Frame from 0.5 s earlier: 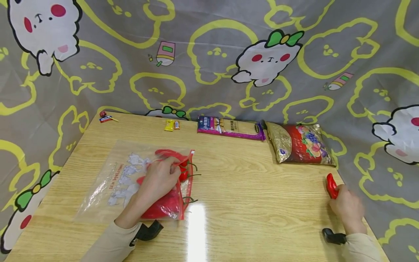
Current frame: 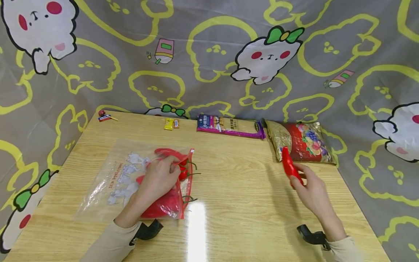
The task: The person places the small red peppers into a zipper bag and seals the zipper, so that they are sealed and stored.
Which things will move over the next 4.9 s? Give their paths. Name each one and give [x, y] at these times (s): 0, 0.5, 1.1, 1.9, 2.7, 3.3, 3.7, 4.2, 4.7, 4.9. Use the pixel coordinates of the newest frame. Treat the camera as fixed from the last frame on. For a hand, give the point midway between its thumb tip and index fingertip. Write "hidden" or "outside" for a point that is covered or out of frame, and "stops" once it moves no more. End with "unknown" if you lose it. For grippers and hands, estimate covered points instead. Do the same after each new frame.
clear Toy Story zipper bag: [138, 181] [139, 181] [139, 180] [139, 181] [138, 181] [151, 185] [161, 189] [171, 197] [179, 190] [182, 191]
small red pepper: [171, 154] [171, 154] [171, 154] [171, 154] [171, 154] [187, 161] [194, 168] [200, 176] [201, 172] [203, 172]
small red pepper: [291, 168] [209, 189] [186, 182] hidden hidden hidden hidden hidden hidden hidden
left hand: [186, 164] [186, 164] [187, 164] [187, 165] [189, 166] [200, 182] [212, 185] [221, 207] [222, 254] [221, 258]
right hand: [297, 170] [225, 190] [202, 184] [190, 181] [203, 181] [229, 174] [224, 177] [234, 179] [241, 176] [244, 174]

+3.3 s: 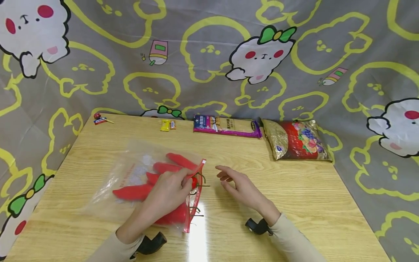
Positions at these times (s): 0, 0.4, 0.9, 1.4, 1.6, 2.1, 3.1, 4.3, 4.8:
clear Toy Story zipper bag: [147, 187] [157, 190] [168, 198] [176, 191] [178, 192] [185, 192] [211, 177] [202, 179] [201, 182]
small red pepper: [183, 162] [190, 168] [195, 176] [197, 173] [199, 172] [204, 171] hidden hidden hidden
left hand: [196, 182] [208, 185] [217, 207] [220, 253] [219, 258] [227, 251] [183, 185] [169, 146] [168, 147]
right hand: [225, 174] [221, 177] [230, 178] [237, 175] [240, 174] [247, 173] [279, 153] [248, 153] [250, 154]

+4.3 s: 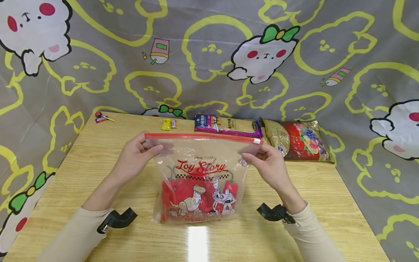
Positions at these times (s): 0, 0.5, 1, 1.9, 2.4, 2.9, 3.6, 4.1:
left hand: [170, 145] [168, 147] [167, 143] [224, 144] [267, 156] [259, 154] [256, 154] [250, 153]
right hand: [249, 154] [251, 154] [263, 158] [267, 151] [267, 155] stops

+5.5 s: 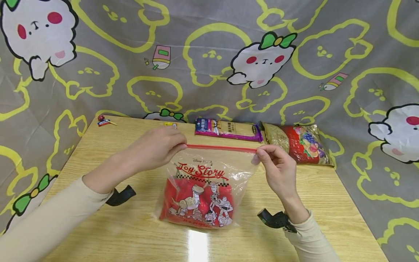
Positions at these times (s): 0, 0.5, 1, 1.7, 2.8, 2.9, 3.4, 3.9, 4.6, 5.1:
clear Toy Story zipper bag: [201, 186] [201, 186] [202, 186] [202, 186] [205, 187] [209, 184] [207, 185] [216, 184] [193, 179] [191, 177]
left hand: [192, 148] [177, 146] [164, 146] [166, 144] [173, 161] [173, 165] [196, 170] [199, 180] [169, 163] [170, 156]
right hand: [265, 151] [266, 151] [267, 152] [266, 147] [226, 158] [228, 158] [230, 155] [245, 151] [237, 172] [232, 173]

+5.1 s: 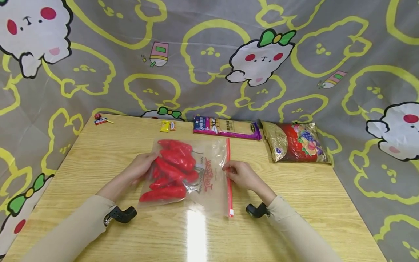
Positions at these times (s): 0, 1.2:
left hand: [168, 155] [159, 181]
right hand: [231, 171] [235, 189]

